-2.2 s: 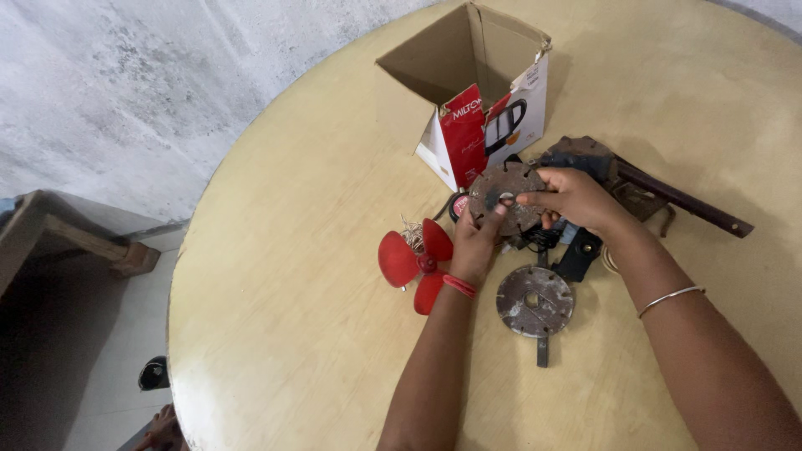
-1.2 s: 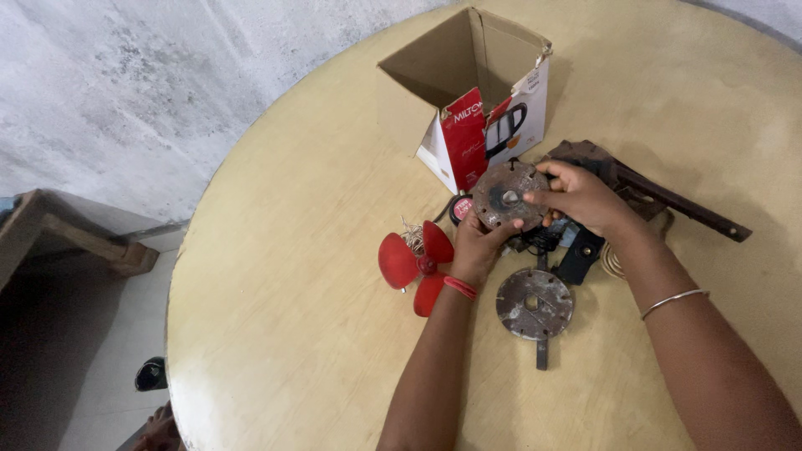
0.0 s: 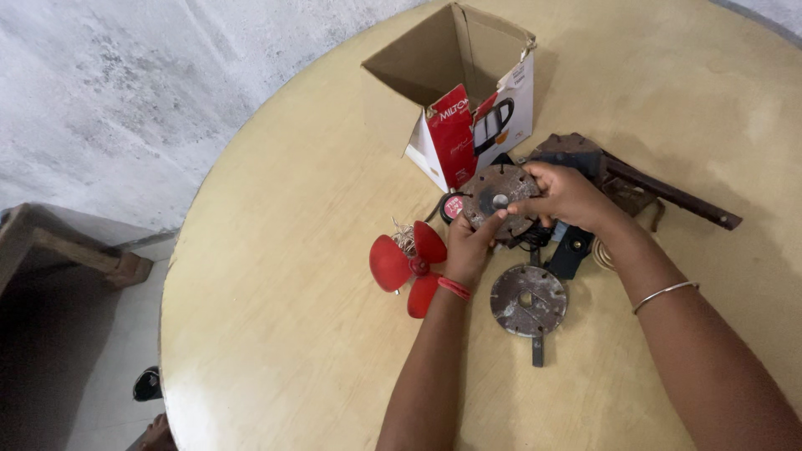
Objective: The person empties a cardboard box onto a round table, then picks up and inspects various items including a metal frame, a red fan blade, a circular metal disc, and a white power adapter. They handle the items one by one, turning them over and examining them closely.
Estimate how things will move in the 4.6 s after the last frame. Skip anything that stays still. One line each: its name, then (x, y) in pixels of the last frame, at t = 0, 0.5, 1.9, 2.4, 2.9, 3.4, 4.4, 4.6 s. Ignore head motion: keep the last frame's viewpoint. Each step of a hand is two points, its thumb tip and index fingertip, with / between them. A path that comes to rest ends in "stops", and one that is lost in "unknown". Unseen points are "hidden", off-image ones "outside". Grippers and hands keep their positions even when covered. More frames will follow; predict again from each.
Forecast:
rusty slotted metal disc: (500, 200) (499, 199) (513, 201) (510, 198) (506, 200) (507, 202) (512, 212) (514, 187)
left hand: (502, 213)/(500, 209) (473, 201)/(492, 213) (535, 237)/(475, 179) (533, 232)/(480, 179) (528, 231)/(479, 179) (533, 235)/(481, 180) (479, 189)/(489, 177) (472, 171)/(474, 146)
right hand: (512, 207)/(512, 182) (510, 217)/(510, 173) (526, 190)/(520, 170) (524, 186)/(524, 169) (502, 228)/(524, 168) (505, 202)/(530, 172) (516, 197)/(520, 187) (531, 168)/(522, 150)

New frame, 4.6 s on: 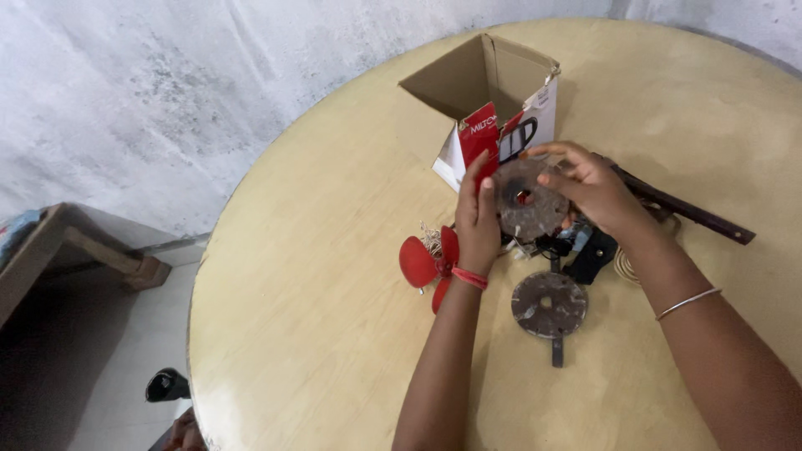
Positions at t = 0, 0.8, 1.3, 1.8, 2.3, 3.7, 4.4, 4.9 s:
rusty slotted metal disc: (526, 198) (515, 94) hidden hidden hidden hidden hidden hidden
white power adapter: hidden (522, 223) (522, 223) (522, 223) (529, 223) (513, 193) (517, 180) (519, 185)
open red and white Milton cardboard box: (486, 113) (486, 113) (470, 108) (476, 120) stops
left hand: (487, 182)/(489, 160) (486, 169)/(471, 125) (480, 175)/(460, 131) (483, 174)/(475, 152) (526, 232)/(527, 211) (512, 177)/(507, 178) (511, 177)/(516, 171) (512, 178)/(517, 175)
right hand: (542, 180)/(534, 165) (513, 125)/(523, 82) (502, 143)/(492, 127) (505, 167)/(506, 145) (542, 235)/(541, 215) (513, 209)/(518, 176) (521, 194)/(531, 177) (529, 196)/(528, 185)

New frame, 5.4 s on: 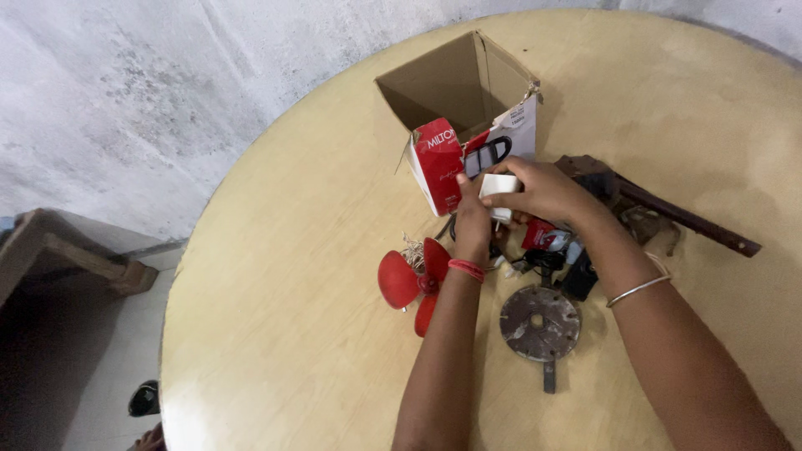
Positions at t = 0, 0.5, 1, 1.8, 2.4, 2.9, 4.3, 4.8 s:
white power adapter: (500, 195) (505, 192) (498, 202) (518, 193) (514, 168) (492, 115) hidden hidden
left hand: (463, 177)/(500, 173) (486, 178)/(501, 163) (487, 183)/(505, 192) (496, 178)/(513, 165) (488, 171)/(484, 161) (486, 187)/(464, 139) (502, 217)/(492, 203) (498, 206)/(496, 197)
right hand: (490, 200)/(497, 178) (506, 148)/(510, 168) (482, 179)/(500, 175) (502, 161)/(503, 165) (502, 150)/(504, 135) (506, 140)/(494, 120) (505, 204)/(501, 198) (505, 205)/(502, 197)

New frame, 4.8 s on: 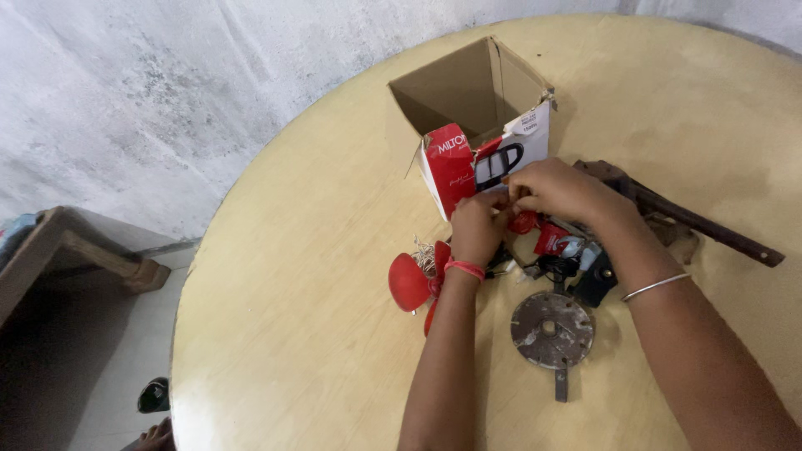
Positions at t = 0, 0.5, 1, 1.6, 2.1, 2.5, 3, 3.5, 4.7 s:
white two-pin plug with red wire: (520, 219) (514, 231) (515, 218) (508, 238) (512, 236) (518, 231) (517, 198) (489, 185) (486, 185)
left hand: (513, 210)/(510, 201) (492, 184)/(505, 184) (535, 240)/(518, 184) (501, 190)/(511, 181) (492, 197)/(493, 175) (515, 240)/(517, 223) (516, 205)/(511, 177) (491, 191)/(483, 166) (477, 180)/(480, 170)
right hand: (519, 209)/(516, 200) (522, 206)/(516, 176) (532, 161)/(526, 161) (562, 169)/(555, 143) (533, 170)/(519, 157) (570, 118)/(558, 115) (532, 211)/(528, 154) (559, 171)/(548, 160) (547, 163)/(541, 158)

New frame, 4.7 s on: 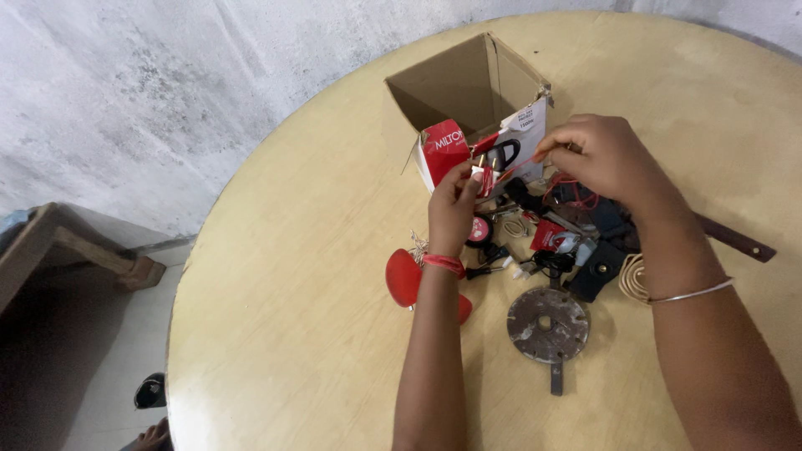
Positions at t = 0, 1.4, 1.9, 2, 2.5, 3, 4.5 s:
white two-pin plug with red wire: (485, 179) (509, 186) (499, 182) (502, 184) (500, 184) (509, 195) (498, 165)
left hand: (476, 175)/(480, 164) (505, 185)/(503, 170) (493, 179)/(491, 170) (495, 179)/(495, 171) (491, 179)/(488, 166) (509, 189)/(511, 173) (498, 173)/(495, 145)
right hand: (547, 157)/(540, 153) (539, 167)/(531, 158) (550, 166)/(544, 156) (555, 166)/(551, 156) (581, 184)/(580, 175) (526, 204)/(515, 172) (533, 190)/(529, 155)

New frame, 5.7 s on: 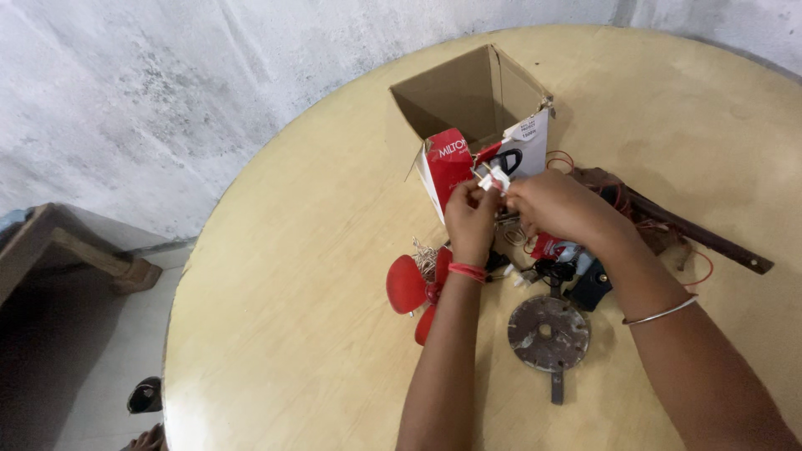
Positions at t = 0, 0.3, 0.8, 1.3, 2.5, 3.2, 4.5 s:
white two-pin plug with red wire: (494, 180) (490, 176) (534, 213) (506, 192) (529, 218) (497, 190) (519, 207)
left hand: (497, 186)/(488, 182) (483, 181)/(491, 176) (533, 211)/(536, 190) (509, 190)/(497, 179) (529, 228)/(527, 204) (502, 188)/(484, 179) (509, 204)/(518, 188)
right hand: (520, 206)/(517, 211) (521, 204)/(519, 213) (561, 188)/(567, 195) (528, 204)/(537, 207) (554, 200)/(560, 199) (528, 193)/(520, 182) (542, 207)/(542, 208)

